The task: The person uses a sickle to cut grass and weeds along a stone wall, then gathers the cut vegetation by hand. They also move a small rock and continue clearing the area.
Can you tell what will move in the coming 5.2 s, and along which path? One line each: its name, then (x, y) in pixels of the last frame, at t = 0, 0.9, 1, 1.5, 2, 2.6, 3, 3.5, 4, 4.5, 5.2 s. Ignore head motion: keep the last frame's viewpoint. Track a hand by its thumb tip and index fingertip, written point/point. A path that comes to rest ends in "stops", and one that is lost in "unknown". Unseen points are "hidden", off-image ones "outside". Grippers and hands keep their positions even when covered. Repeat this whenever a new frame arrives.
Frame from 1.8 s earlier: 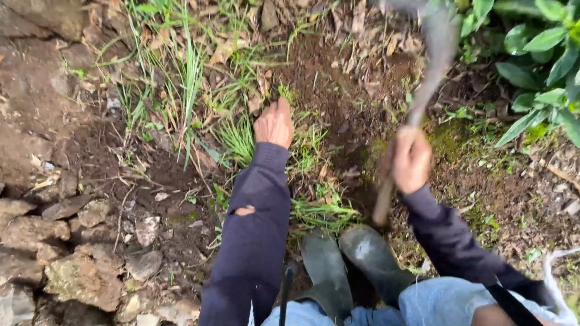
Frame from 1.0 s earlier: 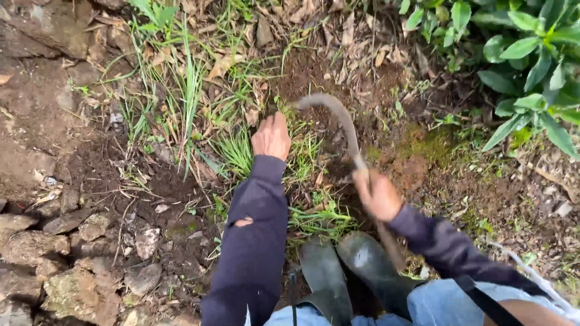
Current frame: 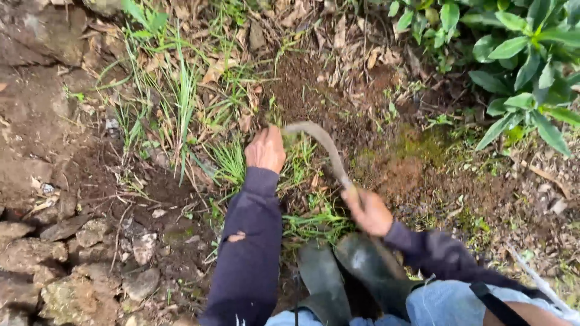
curved sickle with wooden handle: (343, 177) (375, 107) (344, 134) (382, 136) (355, 175) (368, 152) (315, 145) (323, 163) (353, 187) (335, 152) (301, 122)
clump of cut grass and weeds: (297, 190) (297, 190) (297, 190) (297, 190) (289, 200) (276, 200) (272, 217) (270, 225) (289, 220) (312, 217) (312, 217)
left hand: (272, 137)/(277, 138) (279, 141)/(277, 146) (278, 139)/(276, 142) (298, 133)/(283, 115) (280, 185)/(276, 181) (275, 176)/(254, 161) (265, 218)/(248, 199) (250, 213)/(218, 205) (273, 227)/(258, 219) (287, 205)/(242, 177) (247, 168)/(225, 153)
right hand: (350, 195)/(348, 205) (364, 131)/(360, 144) (344, 156)/(347, 166) (373, 160)/(372, 168) (362, 197)/(369, 206) (369, 172)/(370, 189) (322, 166)/(330, 178) (328, 183)/(340, 190) (361, 205)/(374, 222) (343, 172)/(348, 178) (309, 144)/(308, 139)

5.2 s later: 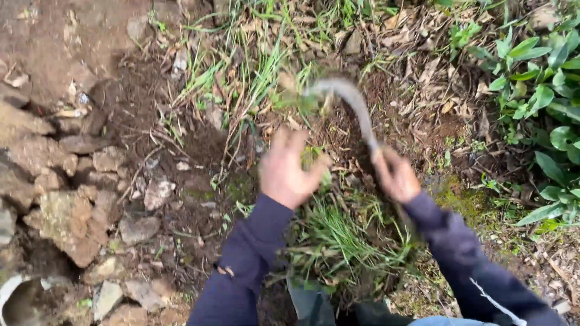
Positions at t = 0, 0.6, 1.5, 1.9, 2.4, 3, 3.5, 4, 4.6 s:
curved sickle with wooden handle: (370, 136) (369, 140) (371, 140) (397, 101) (382, 83) (373, 108) (391, 90) (397, 98) (371, 119)
bunch of long grass blades: (265, 77) (313, 100) (334, 102) (341, 95) (328, 71) (337, 88) (344, 120) (346, 134) (345, 138)
left hand: (329, 157)/(307, 135) (306, 130)/(296, 119) (320, 125)/(341, 78) (322, 113)/(323, 98) (319, 87)/(302, 66) (320, 97)/(321, 87) (322, 125)/(325, 110) (332, 135)/(327, 128) (330, 133)/(327, 130)
right hand: (370, 159)/(367, 154) (353, 106)/(354, 87) (372, 164)/(375, 141) (391, 134)/(405, 108) (373, 123)/(381, 98) (371, 133)/(375, 110) (374, 144)/(378, 120) (389, 127)/(398, 103) (376, 143)/(380, 122)

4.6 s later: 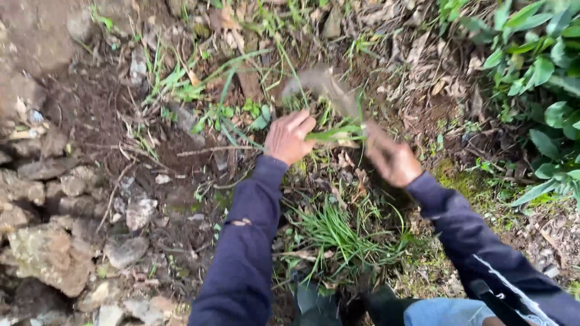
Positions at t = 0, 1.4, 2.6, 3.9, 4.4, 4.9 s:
curved sickle with wooden handle: (357, 118) (384, 119) (369, 127) (406, 153) (437, 139) (457, 132)
clump of cut grass and weeds: (337, 234) (337, 234) (368, 238) (390, 245) (392, 265) (392, 265)
bunch of long grass blades: (331, 135) (316, 101) (393, 197) hidden hidden hidden
left hand: (315, 131)/(311, 128) (320, 112)/(268, 89) (376, 205)/(377, 182) (352, 186)/(346, 170) stops
right hand: (365, 144)/(367, 120) (382, 153)/(388, 128) (386, 138)/(366, 123) (404, 183)/(409, 156) (425, 168)/(429, 150) (440, 159)/(458, 139)

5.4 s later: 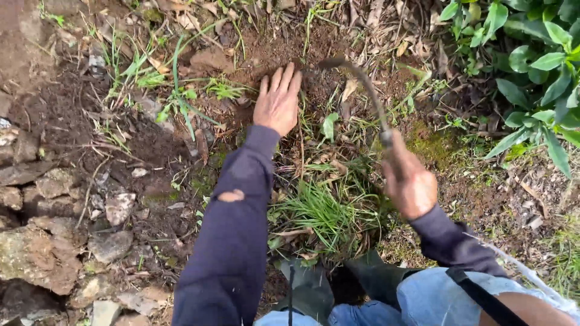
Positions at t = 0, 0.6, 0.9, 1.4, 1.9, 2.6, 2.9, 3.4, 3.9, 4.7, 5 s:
curved sickle with wooden handle: (383, 125) (470, 124) (363, 110) (378, 122) (357, 159) (363, 130) (345, 130) (358, 130) (388, 177) (422, 200) (399, 162)
clump of cut grass and weeds: (326, 206) (326, 206) (326, 206) (326, 206) (326, 206) (326, 206) (326, 206) (326, 206) (326, 206) (348, 208) (351, 224)
left hand: (290, 100)/(298, 74) (300, 96)/(297, 85) (306, 107)/(296, 110) (318, 166)/(315, 139) (314, 168)/(317, 165) (276, 137)/(265, 120) (273, 131)/(253, 115) (272, 127)/(270, 133) (302, 164)/(299, 164) (342, 151)/(335, 149) (339, 178)/(334, 179)
right hand: (386, 158)/(392, 130) (451, 154)/(450, 141) (370, 128)/(362, 111) (381, 144)/(378, 126) (370, 190)/(366, 170) (373, 160)/(372, 138) (356, 157)/(353, 135) (368, 155)/(366, 135) (396, 204)/(394, 181) (424, 224)/(433, 201) (400, 185)/(405, 162)

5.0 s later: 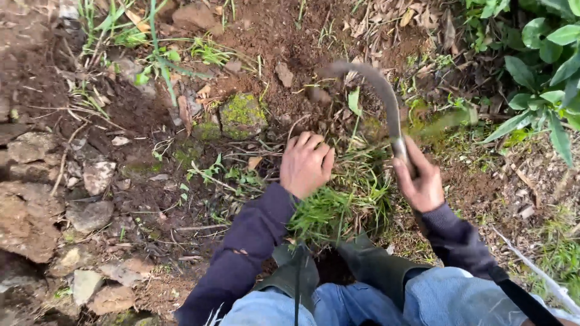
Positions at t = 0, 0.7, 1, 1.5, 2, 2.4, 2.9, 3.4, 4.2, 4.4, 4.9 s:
curved sickle with wooden handle: (396, 138) (355, 124) (340, 123) (377, 141) (421, 166) (481, 168) (423, 180) (313, 46) (318, 59) stops
clump of cut grass and weeds: (340, 199) (322, 188) (322, 188) (322, 188) (338, 196) (340, 194) (342, 208) (303, 201) (306, 184) stops
moss-covered rock: (243, 116) (243, 116) (243, 116) (243, 116) (243, 116) (243, 116) (243, 116) (243, 116) (243, 116) (239, 110) (231, 119)
left hand: (331, 152)/(326, 154) (268, 105)/(265, 104) (262, 96)/(260, 98) (300, 117)/(299, 117) (325, 186)/(308, 153) (333, 174)/(307, 125) (347, 195)/(339, 157) (282, 170)/(277, 134) (236, 142)/(217, 117) (241, 164)/(243, 152) (247, 185)/(241, 167)
right hand: (395, 162)/(402, 138) (364, 155)/(366, 132) (349, 146)/(349, 127) (385, 164)/(379, 146) (411, 188)/(419, 178) (477, 182)/(460, 196) (421, 199)/(430, 185) (309, 82)/(315, 60) (239, 105)/(229, 84) (236, 121)/(226, 79) (227, 140)/(226, 116)

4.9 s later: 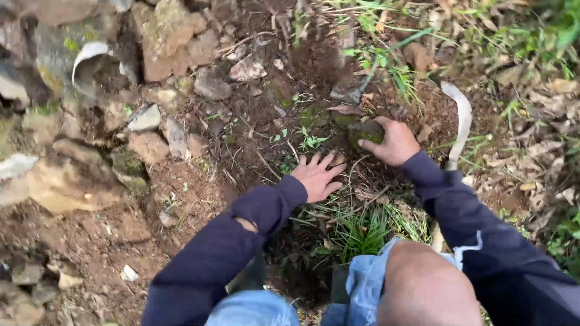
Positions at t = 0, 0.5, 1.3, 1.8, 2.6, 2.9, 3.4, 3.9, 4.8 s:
moss-covered rock: (366, 134) (286, 88) (220, 54) stops
flat gray rock with soil on it: (348, 90) (348, 90) (343, 75) (350, 97) (342, 83) (336, 78) (338, 81) (336, 91) (165, 23)
left hand: (342, 183)/(343, 167) (290, 118)/(281, 121) (311, 91)/(319, 73) (328, 80)/(328, 71) (310, 72)/(322, 66) (315, 59)/(322, 61) (318, 75)/(323, 69) (345, 93)/(337, 79) (162, 39)/(141, 20)
right hand: (360, 145)/(370, 131) (274, 85)/(287, 80) (321, 86)/(362, 70) (336, 119)/(358, 114) (327, 96)/(366, 69) (318, 78)/(359, 62) (324, 80)/(358, 64) (326, 112)/(352, 76) (178, 42)/(183, 21)

